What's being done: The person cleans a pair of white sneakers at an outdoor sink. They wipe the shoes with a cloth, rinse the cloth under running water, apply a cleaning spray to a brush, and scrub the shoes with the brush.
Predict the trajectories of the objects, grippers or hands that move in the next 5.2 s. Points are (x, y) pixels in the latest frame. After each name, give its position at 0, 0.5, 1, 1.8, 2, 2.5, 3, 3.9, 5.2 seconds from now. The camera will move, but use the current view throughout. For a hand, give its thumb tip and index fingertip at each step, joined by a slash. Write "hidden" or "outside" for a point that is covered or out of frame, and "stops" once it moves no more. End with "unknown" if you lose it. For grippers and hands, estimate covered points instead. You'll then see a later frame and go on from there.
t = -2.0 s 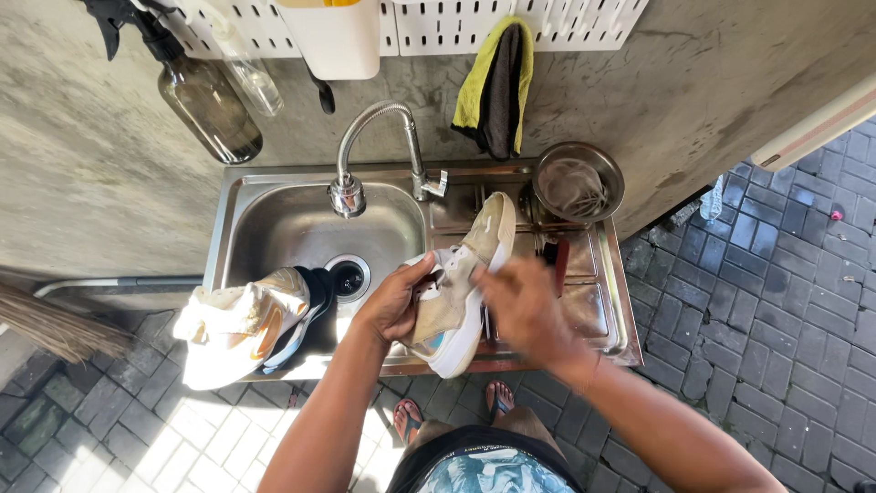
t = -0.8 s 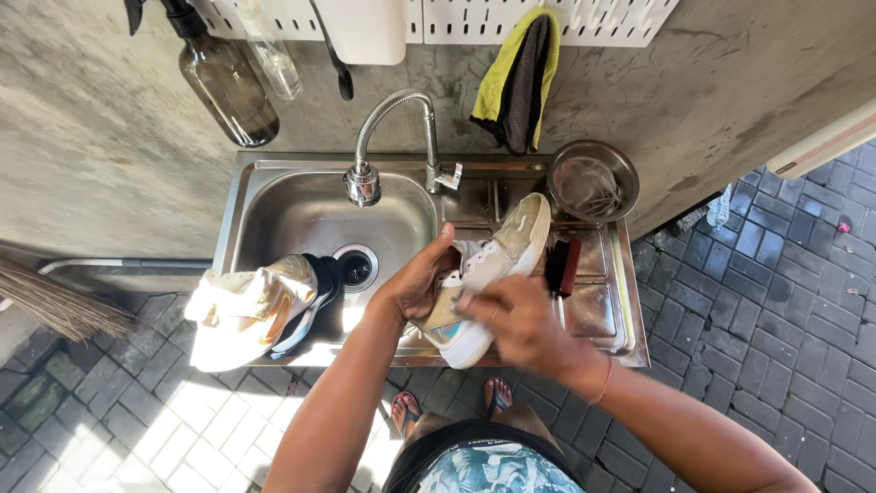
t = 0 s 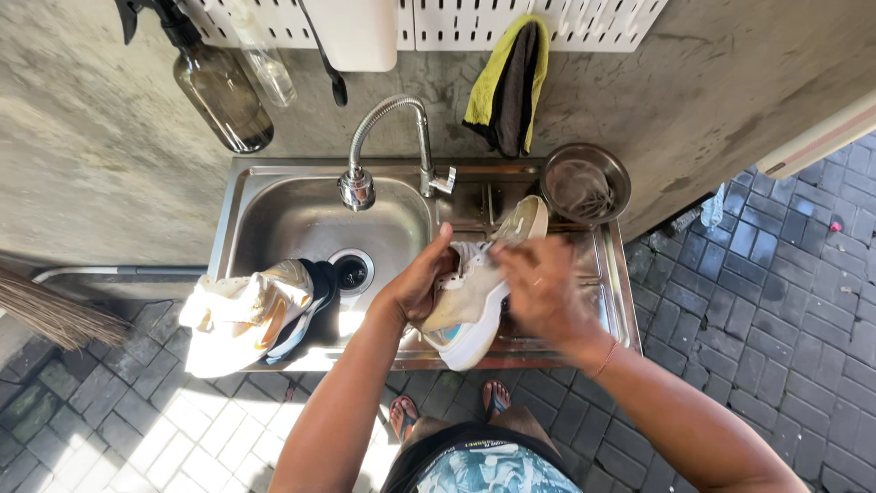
dark brown wooden scrub brush: (506, 255) (495, 271) (480, 289) (499, 259) (467, 317) (529, 231) (547, 230) (561, 227) (517, 274)
left hand: (450, 220)/(484, 259) (453, 225)/(487, 263) (460, 221)/(492, 260) (456, 230)/(488, 267) (460, 222)/(497, 265) (463, 227)/(495, 264) (479, 281)/(477, 274) (460, 321)/(450, 294) (522, 360)/(482, 330)
right hand: (499, 269)/(496, 259) (500, 281)/(485, 271) (493, 281)/(485, 276) (483, 285)/(479, 278) (472, 308)/(463, 296) (506, 263)/(504, 254) (540, 247)/(541, 234) (542, 253)/(539, 242) (513, 285)/(511, 270)

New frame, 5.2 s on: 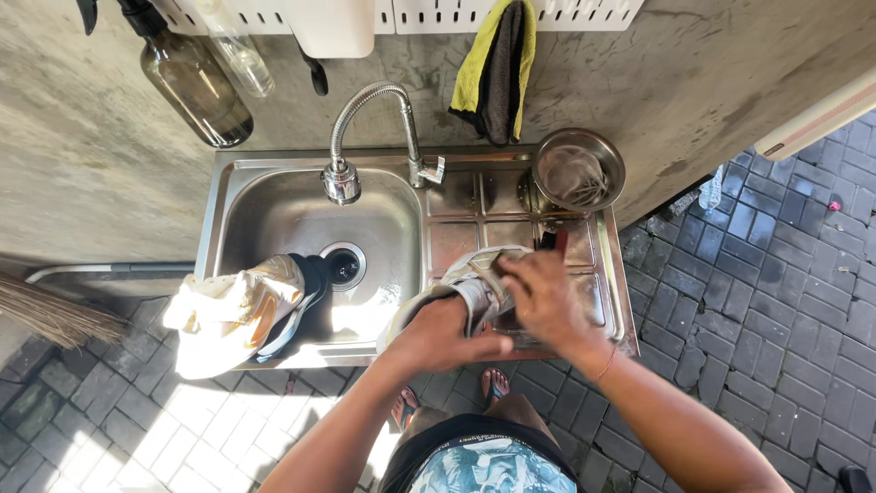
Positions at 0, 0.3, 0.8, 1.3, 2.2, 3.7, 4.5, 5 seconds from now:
dark brown wooden scrub brush: (509, 266) (512, 254) (517, 235) (543, 217) (498, 250) (496, 260) (481, 323) (535, 233)
left hand: (513, 355)/(474, 324) (497, 272)/(480, 290) (424, 274)/(455, 281) (404, 300)/(440, 270) (421, 284)/(465, 267) (413, 285)/(456, 264) (408, 284)/(477, 267) (428, 294)/(470, 272)
right hand: (505, 278)/(504, 262) (505, 266)/(504, 252) (514, 242)/(513, 224) (538, 226)/(542, 199) (506, 254)/(509, 235) (487, 281)/(485, 262) (481, 330)/(472, 310) (519, 251)/(515, 233)

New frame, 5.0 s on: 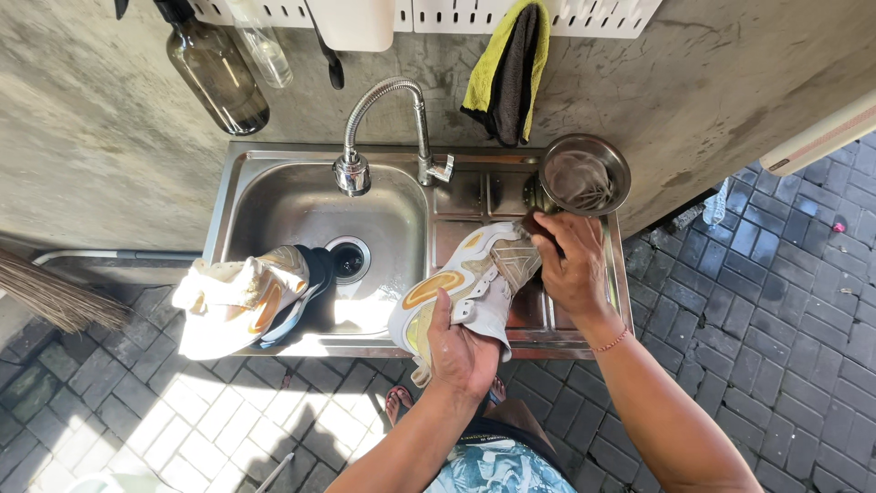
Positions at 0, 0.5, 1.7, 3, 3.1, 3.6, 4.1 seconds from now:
white and beige sneaker: (463, 289) (459, 282) (459, 284) (465, 288) (464, 286) (443, 284) (460, 272)
dark brown wooden scrub brush: (541, 227) (456, 288) (523, 235) (555, 240) (488, 272) (520, 229) (491, 273)
left hand: (432, 283)/(475, 264) (427, 286)/(472, 267) (419, 277)/(466, 256) (429, 277)/(469, 259) (427, 278)/(469, 260) (415, 282)/(465, 256) (391, 277)/(451, 250)
right hand: (524, 245)/(521, 227) (474, 280)/(465, 264) (513, 250)/(513, 235) (538, 255)/(540, 242) (502, 272)/(503, 256) (503, 256)/(502, 237) (500, 272)/(500, 255)

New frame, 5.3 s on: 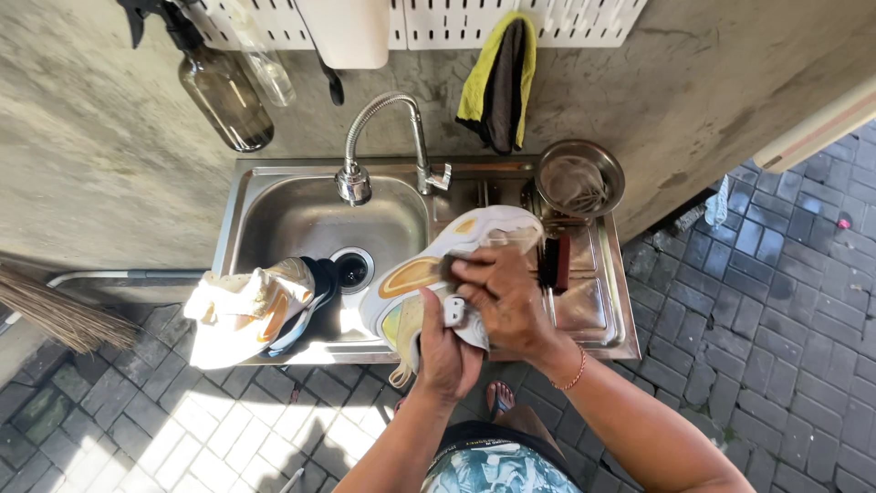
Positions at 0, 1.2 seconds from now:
white and beige sneaker: (441, 278) (457, 269)
dark brown wooden scrub brush: (461, 268) (526, 226)
left hand: (406, 284)/(466, 261) (390, 270)/(456, 246)
right hand: (474, 272)/(474, 249) (521, 246)/(521, 229)

